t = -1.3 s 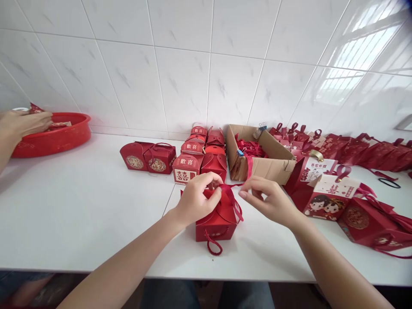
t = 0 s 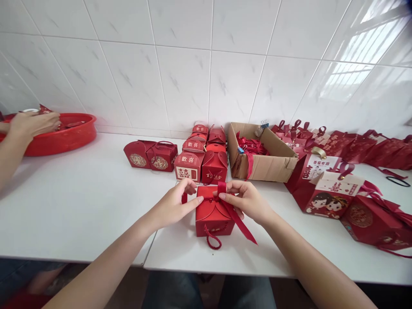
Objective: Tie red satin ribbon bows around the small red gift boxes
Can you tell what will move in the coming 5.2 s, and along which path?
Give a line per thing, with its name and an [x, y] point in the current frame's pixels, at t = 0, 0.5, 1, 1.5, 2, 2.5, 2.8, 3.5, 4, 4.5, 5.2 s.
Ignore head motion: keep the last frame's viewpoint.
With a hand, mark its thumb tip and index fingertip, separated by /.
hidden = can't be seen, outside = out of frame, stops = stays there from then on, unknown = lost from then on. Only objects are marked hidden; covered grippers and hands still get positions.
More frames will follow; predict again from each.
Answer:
red satin ribbon: [220, 197] [216, 194] [212, 196] [216, 193] [214, 195] [211, 197] [211, 196] [211, 191] [212, 189] [213, 195] [214, 199]
left hand: [201, 195]/[197, 192] [207, 195]/[193, 208] [229, 180]/[222, 196] [211, 170]/[202, 173] [210, 194]/[207, 196] [212, 198]/[211, 198] [211, 197]/[210, 198] [205, 194]/[207, 190] [208, 194]/[210, 196] [209, 197]/[209, 201] [207, 197]/[207, 201]
right hand: [219, 194]/[222, 196] [216, 194]/[217, 196] [213, 200]/[216, 210] [213, 197]/[218, 210] [215, 194]/[226, 189] [211, 203]/[211, 197] [215, 198]/[211, 197] [213, 195]/[209, 200] [216, 192]/[210, 197] [223, 196]/[222, 191] [230, 193]/[229, 194]

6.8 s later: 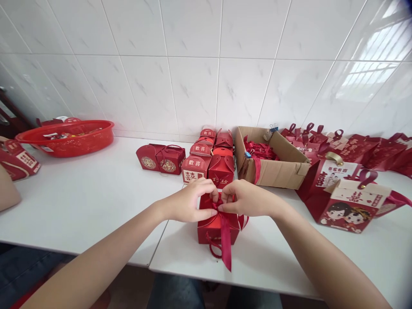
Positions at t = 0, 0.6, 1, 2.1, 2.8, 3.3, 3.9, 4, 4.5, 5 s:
left hand: [212, 210]/[214, 206] [213, 204]/[212, 205] [216, 205]/[216, 203] [213, 208]/[212, 209] [212, 207]/[211, 207] [217, 211]/[214, 209] [220, 208]/[210, 210] [220, 209]/[208, 210] [215, 215]/[204, 207] [213, 206]/[201, 206]
right hand: [224, 209]/[234, 209] [222, 209]/[233, 210] [224, 210]/[235, 207] [230, 206]/[219, 195] [228, 211]/[232, 205] [227, 216]/[229, 210] [223, 204]/[219, 201] [223, 205]/[219, 202] [232, 205]/[219, 211] [234, 205]/[219, 210]

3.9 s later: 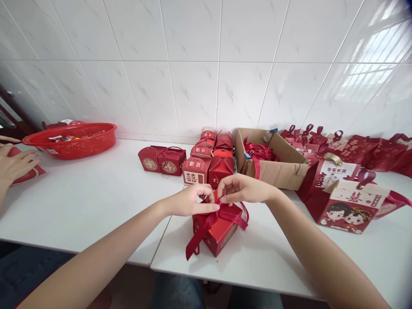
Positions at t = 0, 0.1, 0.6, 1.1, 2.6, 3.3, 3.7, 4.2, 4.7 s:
small red gift box with cord handle: [216, 227] [216, 227] [217, 227] [216, 225] [213, 225] [213, 224] [214, 223] [209, 215] [207, 223]
red satin ribbon: [218, 210] [218, 210] [216, 211] [215, 209] [209, 210] [216, 206] [214, 207] [214, 199] [213, 206]
left hand: [220, 208]/[210, 211] [220, 209]/[208, 210] [216, 215]/[205, 207] [213, 206]/[202, 206] [214, 196]/[200, 200] [223, 202]/[197, 200] [224, 203]/[199, 202] [217, 203]/[197, 196] [220, 204]/[196, 197]
right hand: [223, 204]/[220, 202] [224, 205]/[220, 202] [232, 205]/[219, 211] [234, 205]/[219, 210] [234, 211]/[212, 214] [237, 222]/[246, 216] [230, 241]/[244, 250] [205, 248]/[199, 233] [225, 238]/[228, 247]

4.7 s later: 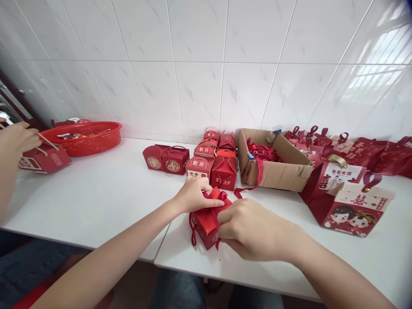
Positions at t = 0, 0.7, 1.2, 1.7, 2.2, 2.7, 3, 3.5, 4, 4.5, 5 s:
left hand: [223, 203]/[198, 195] [216, 193]/[199, 198] [215, 196]/[198, 197] [214, 191]/[200, 198] [215, 191]/[201, 197] [215, 190]/[200, 196] [211, 185]/[202, 195] [215, 189]/[200, 196] [211, 187]/[198, 195] [208, 182]/[202, 193] [216, 198]/[213, 199]
right hand: [227, 236]/[230, 244] [226, 203]/[220, 199] [217, 200]/[235, 201] [210, 202]/[233, 200] [211, 202]/[231, 203] [212, 203]/[231, 203] [210, 196]/[232, 201] [210, 201]/[230, 205] [211, 200]/[231, 205] [216, 185]/[232, 194] [217, 187]/[230, 197]

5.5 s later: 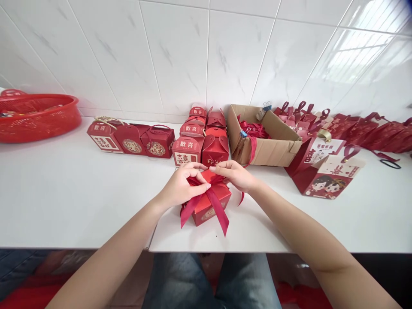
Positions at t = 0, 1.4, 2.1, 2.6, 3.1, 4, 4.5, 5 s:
small red gift box with cord handle: [207, 199] [243, 203] [243, 198] [243, 197] [242, 196] stops
red satin ribbon: [207, 186] [246, 190] [245, 190] [244, 190] [244, 190] [244, 190] [241, 192] [240, 193]
red gift bag with cartoon couple: [331, 179] [331, 179] [336, 169] [368, 160] hidden hidden hidden hidden
red and white gift bag with gold handle: [316, 154] [316, 154] [316, 156] [351, 151] [348, 144] [344, 131] stops
small dark red gift bag with gold lettering: hidden hidden hidden [315, 132] [315, 132] [323, 134] [320, 126] [320, 127]
left hand: [211, 185]/[204, 189] [240, 218]/[238, 176] [239, 218]/[239, 177] [237, 214]/[238, 177] [237, 213]/[238, 176] [237, 215]/[238, 177] [233, 213]/[235, 178] [232, 214]/[234, 178]
right hand: [210, 169]/[225, 177] [280, 219]/[278, 171] [301, 163]/[305, 158] [330, 158]/[340, 149] unknown

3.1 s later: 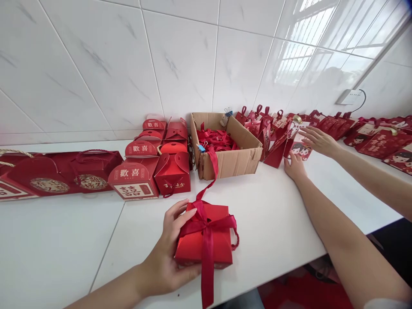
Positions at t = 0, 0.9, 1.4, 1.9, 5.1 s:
red and white gift bag with gold handle: [303, 143] [297, 132] [297, 132] [297, 132] [295, 142]
small dark red gift bag with gold lettering: [268, 141] [280, 141] [276, 134] [276, 134] [268, 132]

